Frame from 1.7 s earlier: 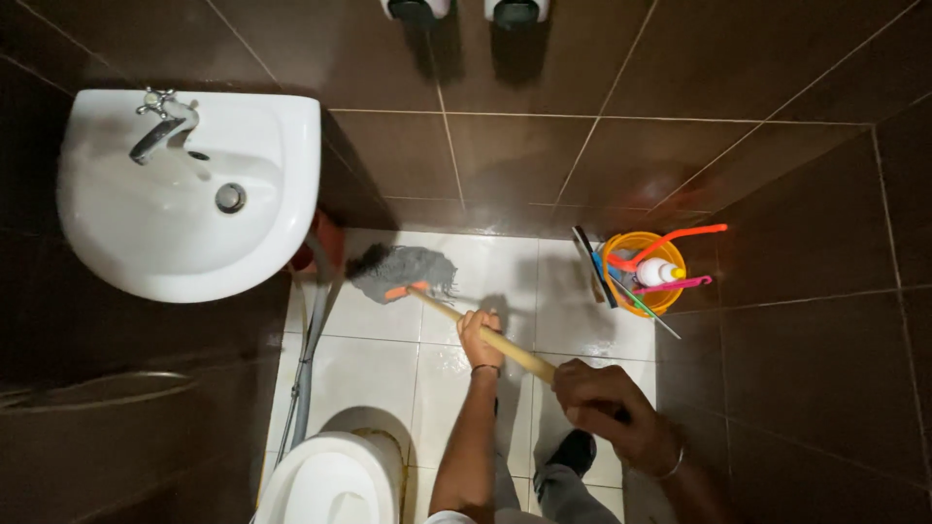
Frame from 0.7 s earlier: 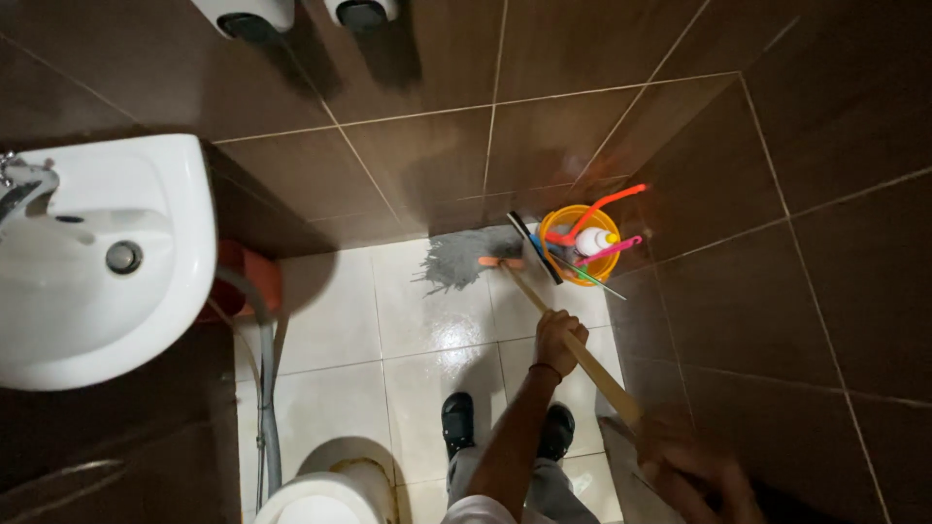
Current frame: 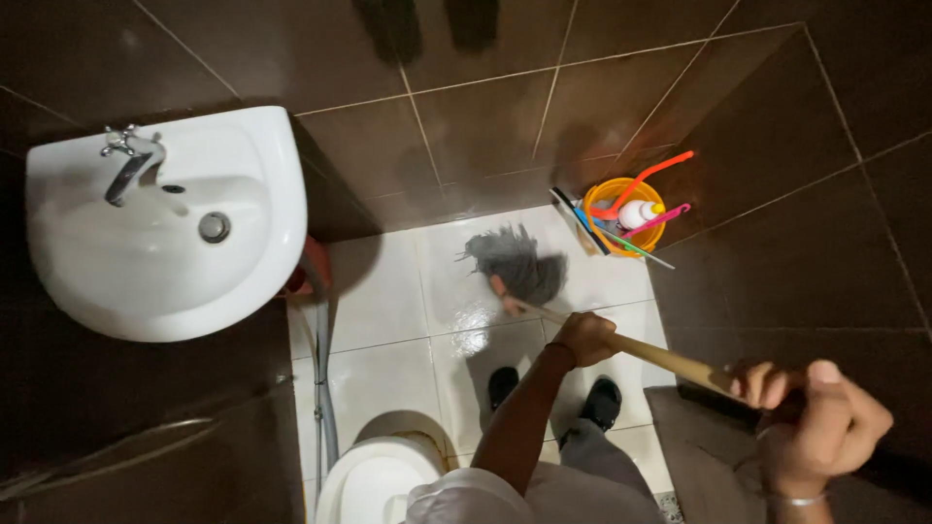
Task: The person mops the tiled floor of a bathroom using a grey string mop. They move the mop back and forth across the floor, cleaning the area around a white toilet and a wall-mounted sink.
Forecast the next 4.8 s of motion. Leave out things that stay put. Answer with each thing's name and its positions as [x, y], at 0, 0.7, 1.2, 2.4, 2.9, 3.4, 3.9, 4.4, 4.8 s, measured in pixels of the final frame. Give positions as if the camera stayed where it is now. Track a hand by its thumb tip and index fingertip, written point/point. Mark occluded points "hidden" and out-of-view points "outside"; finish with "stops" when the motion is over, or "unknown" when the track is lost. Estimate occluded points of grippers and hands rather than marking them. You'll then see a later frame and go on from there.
grey string mop with wooden handle: [513, 301] [363, 392] [418, 445] [759, 399] [630, 460] [437, 463] [362, 510] [492, 470] [623, 406]
left hand: [617, 347]/[601, 343] [489, 406]/[484, 395] [538, 456]/[520, 435] [784, 463]/[779, 433] [706, 484]/[687, 469] [537, 467]/[528, 457] [504, 486]/[497, 473] [637, 459]/[620, 453] [746, 446]/[731, 445]
right hand: [820, 374]/[792, 410] [612, 389]/[608, 420] [659, 491]/[667, 500] outside outside outside outside outside outside

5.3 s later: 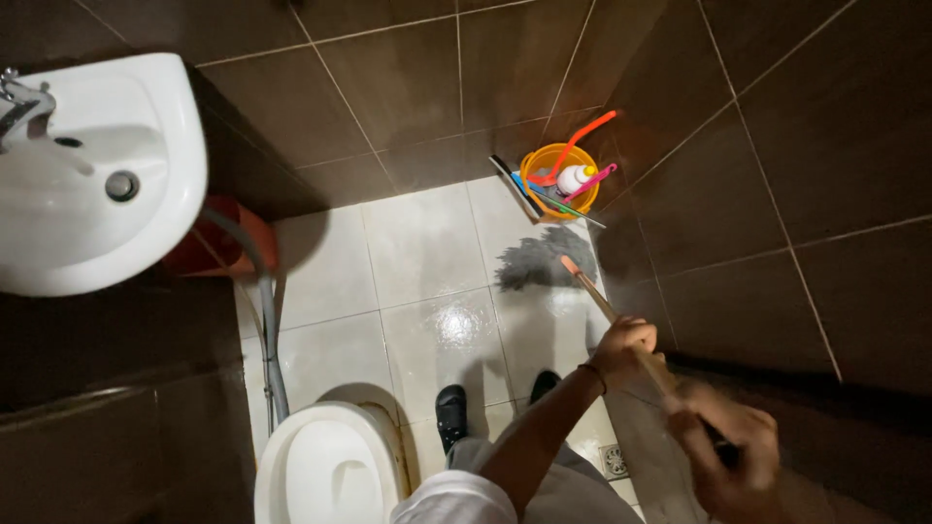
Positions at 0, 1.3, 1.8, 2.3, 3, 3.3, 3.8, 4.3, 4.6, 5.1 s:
grey string mop with wooden handle: [578, 274] [269, 402] [297, 453] [425, 511] [364, 467] [326, 449] [427, 477] [542, 477] [556, 487] [495, 483]
left hand: [661, 353]/[642, 351] [422, 406]/[414, 419] [455, 430]/[452, 414] [562, 455]/[551, 442] [519, 498]/[515, 482] [458, 481]/[463, 459] [565, 489]/[565, 492] outside outside outside
right hand: [680, 413]/[684, 411] [468, 431]/[470, 459] [491, 445]/[506, 485] outside outside outside outside outside outside outside

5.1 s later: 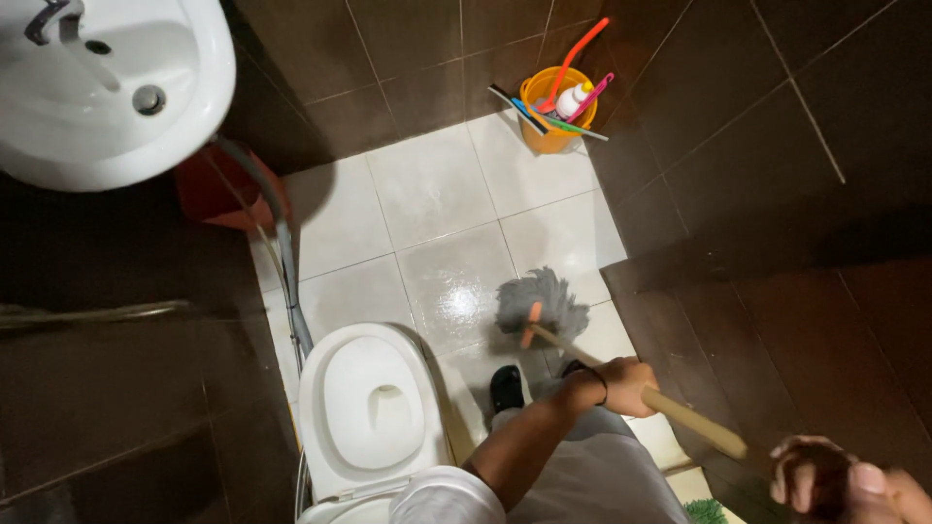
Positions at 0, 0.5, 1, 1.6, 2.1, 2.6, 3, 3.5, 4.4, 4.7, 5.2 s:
grey string mop with wooden handle: [537, 329] [431, 310] [434, 295] [647, 198] [633, 130] [469, 144] [369, 171] [282, 239] [388, 310] [415, 271] [426, 186]
left hand: [650, 405]/[636, 405] [543, 380]/[539, 379] [548, 322]/[543, 322] [692, 256]/[692, 257] [667, 219]/[657, 226] [535, 211]/[530, 215] [450, 221]/[447, 230] [385, 262]/[386, 257] [485, 267]/[482, 275] [490, 247]/[500, 264] [513, 229]/[513, 242]
right hand: [862, 454]/[794, 469] [698, 404]/[687, 431] [700, 309]/[692, 327] [844, 236]/[859, 245] [730, 273]/[755, 272] [555, 273]/[566, 281] [475, 303]/[482, 304] [428, 294]/[437, 268] [492, 239]/[504, 256] [518, 287]/[517, 286] [526, 321]/[524, 328]

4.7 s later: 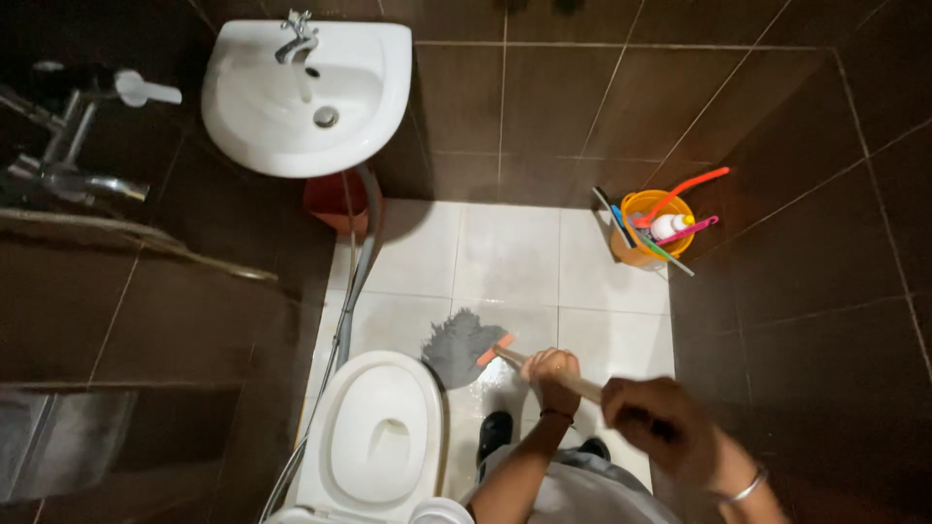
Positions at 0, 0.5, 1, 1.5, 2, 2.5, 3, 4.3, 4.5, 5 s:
grey string mop with wooden handle: [501, 351] [539, 276] [572, 337] [487, 371] [451, 413] outside outside [500, 443] [499, 485] [488, 491]
left hand: [568, 351]/[572, 371] [596, 343]/[591, 355] [618, 427]/[601, 419] [579, 453]/[571, 442] [527, 419]/[517, 422] [608, 522]/outside outside [592, 444]/[584, 454] [598, 460]/[588, 471] [589, 498]/[590, 499]
right hand: [617, 430]/[618, 430] [601, 457]/[597, 464] [615, 475]/[601, 467] [700, 513]/[684, 495] [571, 473]/[550, 476] outside outside outside outside outside

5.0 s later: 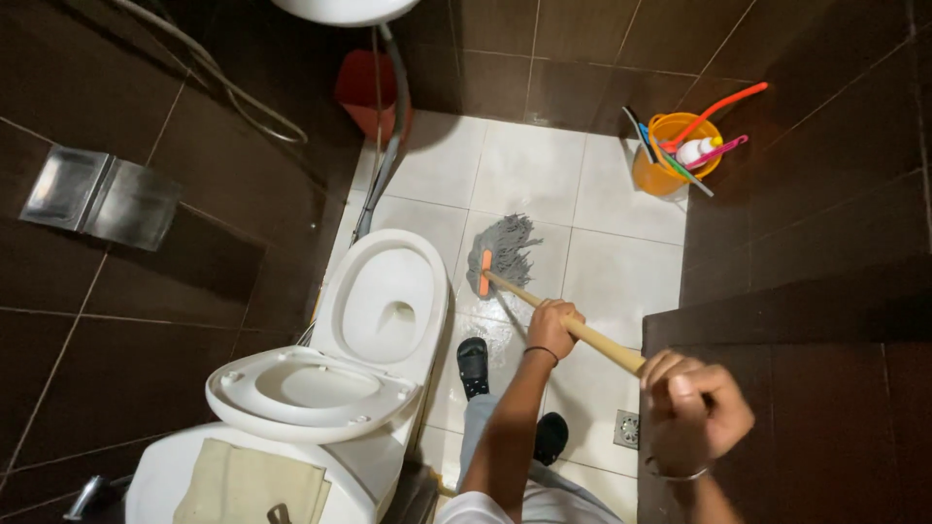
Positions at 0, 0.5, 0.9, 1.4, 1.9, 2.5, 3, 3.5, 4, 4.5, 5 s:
grey string mop with wooden handle: [491, 277] [474, 316] [455, 405] [524, 297] [631, 166] [661, 245] [673, 389] [580, 380] [483, 366] [494, 386] [622, 409]
left hand: [577, 328]/[579, 327] [580, 331]/[574, 340] [563, 366]/[560, 379] [611, 311]/[605, 329] [645, 262]/[635, 269] [717, 351]/[698, 354] [702, 466]/[694, 465] [643, 468]/[635, 467] [589, 460]/[578, 458] [590, 438]/[578, 440] [709, 479]/[700, 478]
right hand: [677, 376]/[679, 398] [736, 295]/[729, 344] [686, 280]/[692, 310] [786, 312]/[757, 316] [633, 303]/[647, 319] [809, 450]/[795, 468] outside outside outside [767, 510]/[771, 516] outside

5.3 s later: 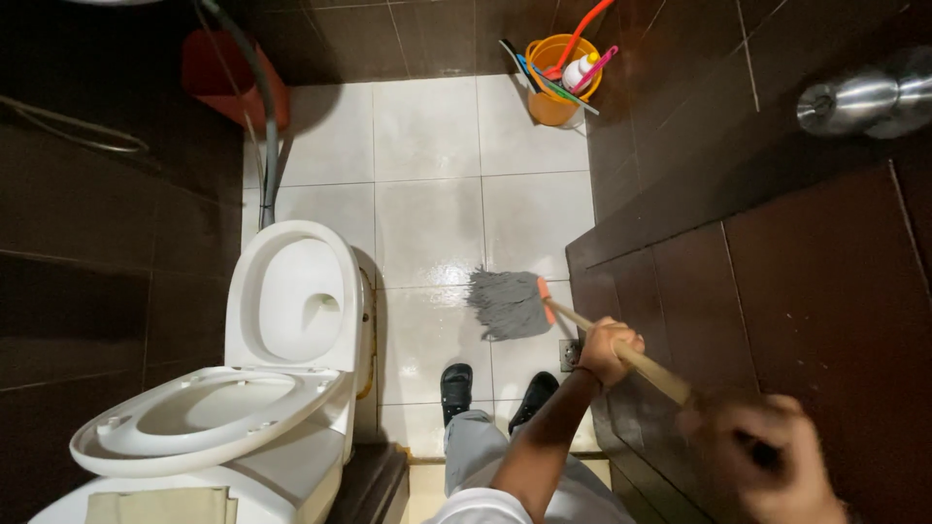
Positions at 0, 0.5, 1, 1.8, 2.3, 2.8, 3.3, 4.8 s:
grey string mop with wooden handle: [550, 303] [500, 229] [357, 204] [296, 267] [364, 316] [321, 194] [261, 70] [519, 154]
left hand: [638, 343]/[629, 354] [565, 295]/[557, 301] [446, 250]/[445, 251] [421, 289]/[416, 278] [465, 284]/[467, 297] [397, 221]/[403, 221] [348, 121]/[354, 124] [582, 242]/[576, 245]
right hand: [709, 442]/[704, 435] [538, 429]/[558, 445] [395, 347]/[417, 359] [451, 244]/[454, 300] [475, 254]/[478, 279] [351, 287]/[384, 284] [278, 175]/[302, 172] [638, 280]/[629, 318]

